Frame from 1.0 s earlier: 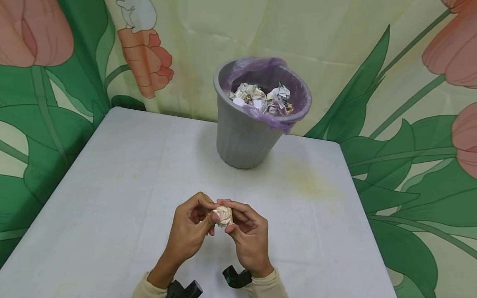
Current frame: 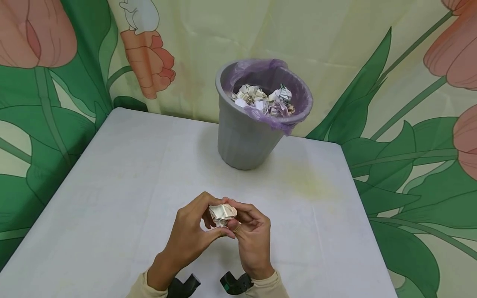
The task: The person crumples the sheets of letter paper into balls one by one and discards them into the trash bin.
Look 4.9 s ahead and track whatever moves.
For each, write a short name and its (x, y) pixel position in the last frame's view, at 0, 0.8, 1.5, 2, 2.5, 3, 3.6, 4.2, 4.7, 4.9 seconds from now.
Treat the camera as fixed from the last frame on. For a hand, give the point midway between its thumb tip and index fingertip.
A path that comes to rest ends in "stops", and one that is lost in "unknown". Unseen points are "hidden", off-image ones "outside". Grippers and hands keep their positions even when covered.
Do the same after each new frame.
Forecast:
left hand: (232, 222) (232, 220) (227, 224) (226, 224) (225, 222) (227, 213) (226, 228) (232, 222) (222, 214) (224, 214)
right hand: (232, 210) (229, 212) (224, 211) (224, 211) (223, 215) (232, 209) (225, 215) (232, 204) (225, 207) (225, 214)

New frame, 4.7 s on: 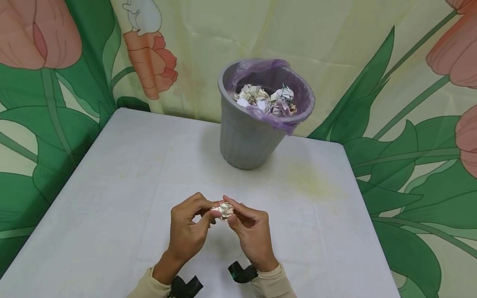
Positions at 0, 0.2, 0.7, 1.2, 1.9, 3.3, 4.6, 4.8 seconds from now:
crumpled cream paper ball: (224, 210) (226, 213) (228, 211) (223, 214) (225, 211) (230, 205) (242, 179) (246, 172)
left hand: (225, 212) (227, 213) (231, 217) (221, 213) (226, 213) (231, 208) (237, 183) (240, 176)
right hand: (227, 206) (228, 212) (231, 207) (225, 211) (228, 213) (235, 202) (249, 180) (253, 174)

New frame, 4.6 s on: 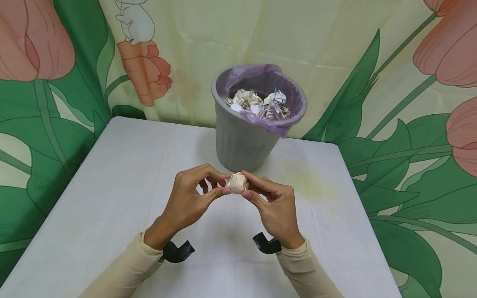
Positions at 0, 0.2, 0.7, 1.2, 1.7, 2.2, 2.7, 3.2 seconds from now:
crumpled cream paper ball: (237, 183) (240, 175) (246, 160) (252, 143) (258, 128) (262, 112) (263, 97) (262, 91)
left hand: (232, 187) (235, 180) (242, 162) (248, 146) (254, 129) (257, 114) (258, 98) (259, 91)
right hand: (244, 184) (247, 177) (255, 159) (261, 144) (267, 128) (271, 112) (271, 96) (268, 89)

